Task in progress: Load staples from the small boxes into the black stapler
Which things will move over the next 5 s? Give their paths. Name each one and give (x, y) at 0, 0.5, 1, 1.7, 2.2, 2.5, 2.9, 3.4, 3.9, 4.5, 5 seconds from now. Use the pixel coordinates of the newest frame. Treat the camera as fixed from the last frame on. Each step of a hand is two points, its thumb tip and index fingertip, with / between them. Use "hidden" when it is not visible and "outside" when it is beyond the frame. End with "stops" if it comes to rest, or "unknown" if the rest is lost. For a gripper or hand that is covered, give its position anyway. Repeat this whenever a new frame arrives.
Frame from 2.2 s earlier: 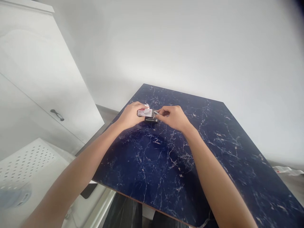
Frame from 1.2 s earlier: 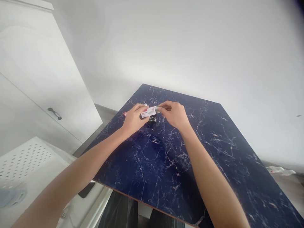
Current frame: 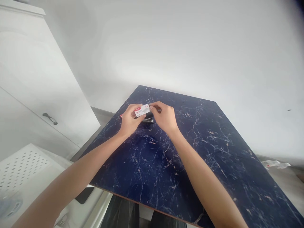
black stapler with orange button: (148, 119) (148, 119) (148, 119) (148, 119) (148, 119) (143, 116) (146, 116) (183, 148) (187, 147) (197, 153) (197, 153)
red and white staple box: (142, 111) (142, 111) (142, 111) (141, 112) (129, 107) (131, 112) (143, 123) (164, 141) (168, 136) (169, 161) (178, 153)
small white box with a product picture: (140, 107) (140, 107) (140, 107) (140, 107) (140, 107) (140, 107) (145, 109) (177, 136) (184, 136) stops
left hand: (145, 115)/(143, 107) (147, 115)/(143, 107) (146, 116)/(143, 107) (143, 118)/(141, 109) (131, 111)/(129, 106) (130, 111)/(132, 108) (142, 108)/(145, 109) (165, 138)/(172, 135) (162, 136)/(164, 134) (169, 166)/(174, 159) (173, 158)/(181, 148)
right hand: (154, 107)/(150, 107) (151, 110)/(149, 108) (149, 107)/(148, 108) (149, 108)/(147, 109) (153, 112)/(153, 106) (150, 119)/(151, 112) (149, 119)/(149, 114) (188, 149)/(184, 145) (190, 151)/(186, 144) (193, 165)/(190, 164) (189, 156)/(187, 149)

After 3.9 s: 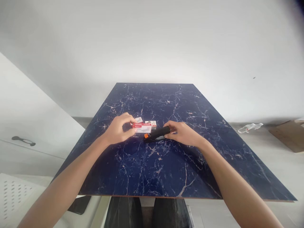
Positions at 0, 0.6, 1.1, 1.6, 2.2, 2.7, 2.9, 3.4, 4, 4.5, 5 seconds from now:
red and white staple box: (143, 128) (149, 151) (153, 141) (149, 132) (149, 130) (150, 131) (151, 132) (150, 130) (149, 129) (154, 132) (157, 155)
left hand: (137, 129)/(139, 127) (149, 155)/(153, 148) (151, 147)/(155, 136) (146, 134)/(149, 117) (145, 131)/(150, 124) (147, 134)/(150, 129) (147, 135)/(152, 130) (148, 134)/(151, 128) (147, 131)/(149, 124) (150, 139)/(153, 126) (158, 155)/(163, 154)
right hand: (167, 136)/(163, 130) (166, 148)/(164, 148) (162, 141)/(159, 135) (162, 134)/(166, 130) (163, 129)/(161, 126) (164, 132)/(160, 131) (163, 131)/(161, 134) (168, 125)/(167, 131) (175, 118)/(175, 127) (163, 127)/(164, 133) (183, 120)/(183, 116)

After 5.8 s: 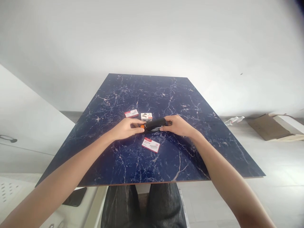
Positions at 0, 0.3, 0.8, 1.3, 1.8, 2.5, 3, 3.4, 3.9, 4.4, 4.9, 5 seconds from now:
black stapler with orange button: (153, 125) (146, 120) (145, 120) (145, 120) (145, 120) (145, 120) (144, 120) (144, 120) (154, 119) stops
red and white staple box: (151, 145) (151, 145) (151, 145) (151, 145) (151, 145) (151, 145) (151, 145) (151, 145) (151, 145) (151, 145) (146, 142) (141, 128)
red and white staple box: (132, 113) (132, 113) (132, 113) (132, 113) (132, 113) (132, 113) (132, 113) (132, 113) (134, 120) (135, 127) stops
silver strip of staples: hidden hidden (172, 118) (169, 118) (164, 117) (159, 122) hidden hidden hidden hidden hidden hidden
left hand: (145, 130)/(148, 124) (136, 125)/(137, 118) (135, 125)/(135, 117) (134, 125)/(135, 117) (134, 124)/(135, 117) (134, 124)/(136, 117) (134, 127)/(136, 118) (135, 126)/(137, 117) (139, 119)/(140, 114) (137, 136)/(139, 122) (134, 137)/(139, 113) (132, 136)/(137, 112)
right hand: (161, 128)/(162, 127) (168, 124)/(165, 119) (172, 118)/(171, 114) (171, 119)/(171, 119) (166, 119)/(167, 118) (164, 124)/(163, 124) (164, 128)/(166, 128) (159, 131)/(156, 129) (160, 121)/(161, 120) (159, 127)/(166, 128) (148, 148)/(147, 142) (139, 137)/(143, 128)

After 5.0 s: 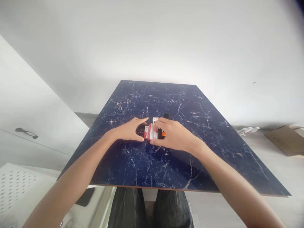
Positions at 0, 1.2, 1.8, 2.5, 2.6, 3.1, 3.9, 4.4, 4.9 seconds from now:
black stapler with orange button: (164, 127) (166, 125) (166, 125) (166, 125) (166, 125) (165, 125) (187, 117) (221, 112) (224, 115)
red and white staple box: (152, 132) (156, 132) (155, 131) (156, 131) (157, 131) (156, 131) (180, 123) (215, 117) (216, 118)
red and white staple box: (146, 132) (155, 138) (155, 138) (157, 138) (157, 138) (157, 138) (180, 130) (215, 123) (216, 123)
small white box with a product picture: (155, 120) (156, 120) (154, 119) (157, 120) (157, 120) (157, 119) (179, 114) (212, 110) (210, 110)
left hand: (143, 139)/(149, 117) (158, 141)/(158, 128) (148, 124)/(154, 120) (154, 142)/(156, 119) (155, 141)/(156, 119) (155, 142)/(157, 119) (178, 133)/(179, 113) (216, 127)/(210, 107) (172, 132)/(173, 118)
right hand: (151, 140)/(155, 132) (163, 126)/(166, 112) (163, 127)/(166, 112) (163, 126)/(167, 111) (163, 126)/(167, 112) (163, 126)/(164, 114) (185, 122)/(185, 113) (217, 115)/(219, 109) (175, 129)/(174, 109)

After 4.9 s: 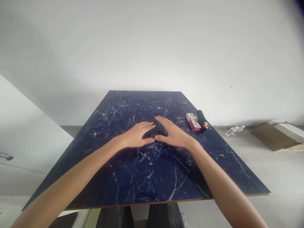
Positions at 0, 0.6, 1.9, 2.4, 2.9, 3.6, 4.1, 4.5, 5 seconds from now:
black stapler with orange button: (202, 120) (202, 120) (177, 117) (104, 121) (101, 123) (107, 122) (104, 123) stops
red and white staple box: (195, 124) (195, 124) (172, 123) (100, 127) (95, 128) (95, 127) (95, 127) (95, 127) (88, 118)
red and white staple box: (195, 129) (195, 129) (172, 128) (100, 134) (95, 135) hidden hidden hidden (94, 127)
small white box with a product picture: (190, 117) (190, 117) (168, 116) (99, 119) stops
left hand: (155, 141)/(157, 126) (147, 154)/(150, 134) (122, 132)/(124, 128) (100, 122)/(104, 121) (102, 131)/(106, 123) (107, 129)/(107, 126) (103, 131)/(102, 121) (105, 132)/(106, 127) (94, 124)/(94, 113)
right hand: (156, 138)/(155, 117) (146, 158)/(146, 133) (177, 121)/(178, 118) (102, 125)/(112, 118) (116, 121)/(109, 116) (130, 121)/(123, 121) (133, 114)/(130, 114) (124, 124)/(122, 126) (126, 114)/(124, 113)

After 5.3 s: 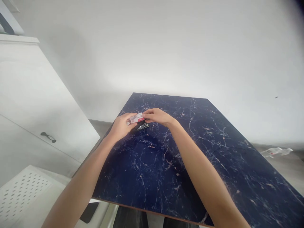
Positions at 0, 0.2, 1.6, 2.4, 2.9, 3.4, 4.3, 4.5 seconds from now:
red and white staple box: (137, 118) (141, 116) (139, 115) (135, 112) (136, 113) (133, 113) (130, 116) (146, 137)
left hand: (139, 123)/(138, 114) (137, 120)/(138, 113) (135, 117)/(133, 114) (132, 115)/(130, 113) (134, 116)/(131, 113) (129, 114)/(128, 110) (132, 123)/(132, 115) (143, 140)/(146, 137)
right hand: (143, 115)/(142, 117) (145, 116)/(143, 118) (149, 108)/(149, 108) (145, 108)/(143, 105) (145, 110)/(143, 110) (143, 112)/(141, 111) (183, 139)/(178, 137) (182, 139)/(178, 139)

